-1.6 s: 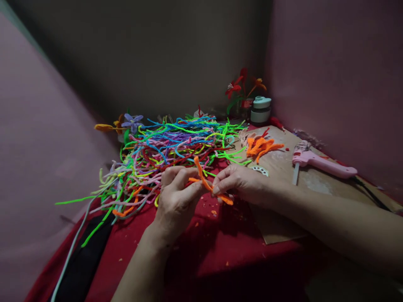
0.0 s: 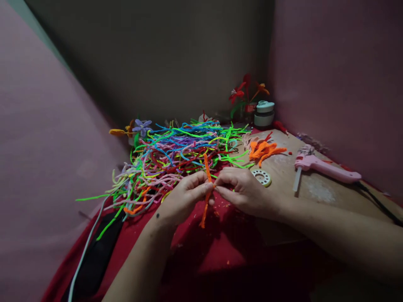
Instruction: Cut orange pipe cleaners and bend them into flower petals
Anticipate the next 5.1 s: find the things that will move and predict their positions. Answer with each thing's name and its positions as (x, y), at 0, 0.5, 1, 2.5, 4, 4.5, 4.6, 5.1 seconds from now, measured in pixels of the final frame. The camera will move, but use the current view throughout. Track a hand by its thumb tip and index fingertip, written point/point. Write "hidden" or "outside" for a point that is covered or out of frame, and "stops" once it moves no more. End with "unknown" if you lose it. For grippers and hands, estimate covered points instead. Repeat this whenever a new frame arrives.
orange pipe cleaner: (210, 185) (210, 182) (208, 181) (215, 195) (213, 187) stops
left hand: (215, 184)/(212, 191) (214, 185)/(209, 190) (213, 184)/(207, 190) (210, 186)/(210, 195) (211, 179)/(211, 184) (211, 181)/(208, 183) (210, 182)/(207, 185) (213, 183)/(212, 190)
right hand: (219, 187)/(220, 195) (216, 187)/(216, 192) (213, 189)/(218, 194) (214, 191)/(214, 194) (206, 192)/(217, 202) (210, 196)/(217, 205) stops

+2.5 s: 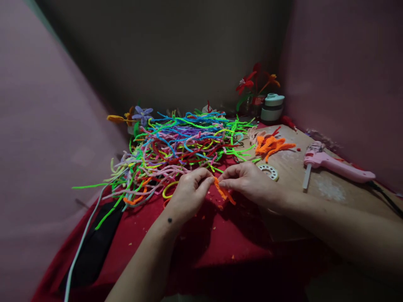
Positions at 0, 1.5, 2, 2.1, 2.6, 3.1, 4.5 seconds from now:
orange pipe cleaner: (220, 189) (219, 180) (220, 181) (219, 182) (219, 182) (220, 184) (225, 167)
left hand: (215, 178)/(214, 188) (217, 171)/(216, 177) (217, 173)/(213, 176) (216, 175)/(212, 178) (219, 176)/(217, 183) (220, 175)/(218, 180) (231, 184)/(221, 176)
right hand: (220, 184)/(219, 187) (212, 185)/(222, 195) (215, 189)/(223, 199) (215, 192)/(223, 202) (214, 190)/(222, 201) (216, 186)/(220, 193) (221, 170)/(222, 170)

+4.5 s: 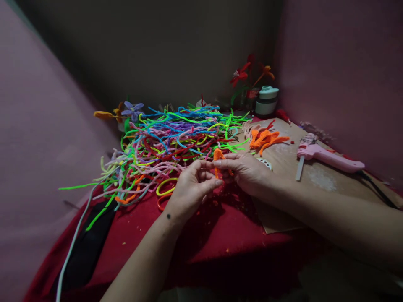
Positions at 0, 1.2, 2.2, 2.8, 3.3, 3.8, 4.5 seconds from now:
orange pipe cleaner: (218, 162) (217, 165) (220, 168) (218, 168) (217, 170) (218, 167) (213, 173)
left hand: (225, 179)/(214, 171) (210, 178)/(219, 176) (219, 188)/(228, 188) (212, 185)/(217, 187) (213, 182)/(217, 186) (215, 183)/(220, 183) (223, 184)/(217, 173)
right hand: (213, 165)/(215, 165) (217, 176)/(218, 172) (223, 182)/(222, 176) (220, 181)/(218, 179) (221, 182)/(218, 180) (214, 179)/(218, 178) (215, 181)/(220, 186)

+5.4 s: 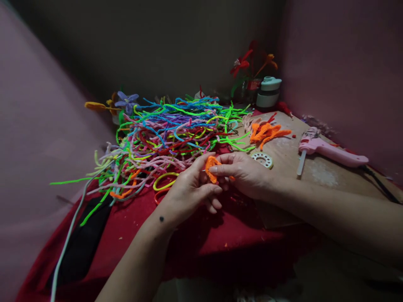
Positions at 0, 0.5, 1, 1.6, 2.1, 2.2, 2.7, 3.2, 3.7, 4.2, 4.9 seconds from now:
orange pipe cleaner: (212, 168) (216, 160) (207, 157) (208, 157) (209, 158) (210, 158) (211, 155) (218, 161) (218, 164) (220, 162) (216, 159)
left hand: (223, 187)/(217, 157) (219, 173)/(216, 175) (208, 167)/(205, 168) (215, 169)/(209, 170) (216, 171)/(210, 171) (216, 171)/(210, 170) (213, 167)/(209, 166) (218, 172)/(214, 176) (219, 176)/(214, 179) (221, 174)/(215, 177) (210, 175)/(213, 184)
right hand: (210, 172)/(214, 175) (213, 165)/(217, 168) (213, 171)/(218, 174) (213, 164)/(215, 166) (216, 168)/(215, 172) (216, 168)/(216, 174) (214, 166)/(219, 175) (214, 158)/(219, 166) (216, 157)/(224, 163) (217, 153)/(226, 161) (209, 168)/(215, 176)

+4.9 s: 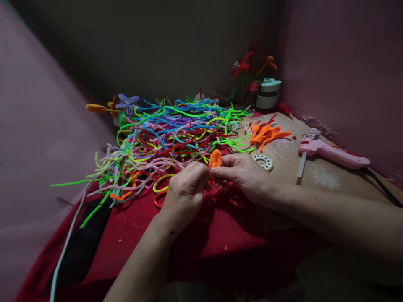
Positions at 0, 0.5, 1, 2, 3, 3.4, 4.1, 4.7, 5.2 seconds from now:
orange pipe cleaner: (215, 161) (213, 169) (210, 181) (210, 188) (208, 169) (209, 166) (206, 169) (209, 167) (207, 172)
left hand: (209, 177)/(213, 186) (208, 173)/(207, 172) (208, 170)/(206, 175) (211, 179)/(209, 183) (215, 175)/(208, 179) (216, 172)/(213, 170) (212, 171)/(210, 175) (213, 178)/(208, 186) (214, 184)/(211, 188)
right hand: (208, 170)/(215, 178) (208, 181)/(217, 187) (209, 191)/(220, 194) (207, 197)/(218, 201) (213, 178)/(215, 178) (217, 177)/(216, 180) (212, 178)/(214, 180) (206, 177)/(216, 180) (205, 181)/(215, 184)

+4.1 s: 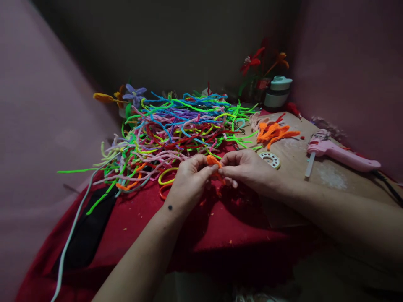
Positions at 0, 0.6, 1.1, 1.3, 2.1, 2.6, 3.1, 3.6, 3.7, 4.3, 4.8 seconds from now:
orange pipe cleaner: (215, 164) (218, 161) (216, 166) (216, 165) (219, 170) (220, 166) (225, 156) (221, 165) (221, 164) (217, 163) (219, 167)
left hand: (221, 165)/(218, 169) (222, 173)/(216, 179) (223, 178)/(219, 182) (221, 170)/(221, 167) (218, 161)/(219, 165) (219, 163)/(218, 169) (224, 167)/(220, 172) (221, 157)/(221, 158) (220, 156)/(220, 161) (218, 162)/(218, 161) (221, 168)/(220, 166)
right hand: (220, 172)/(222, 174) (215, 171)/(224, 174) (214, 174)/(223, 178) (217, 175)/(225, 178) (215, 177)/(229, 183) (217, 175)/(226, 179) (221, 163)/(232, 168) (218, 173)/(229, 178) (218, 172)/(227, 178) (218, 167)/(223, 171) (218, 175)/(224, 172)

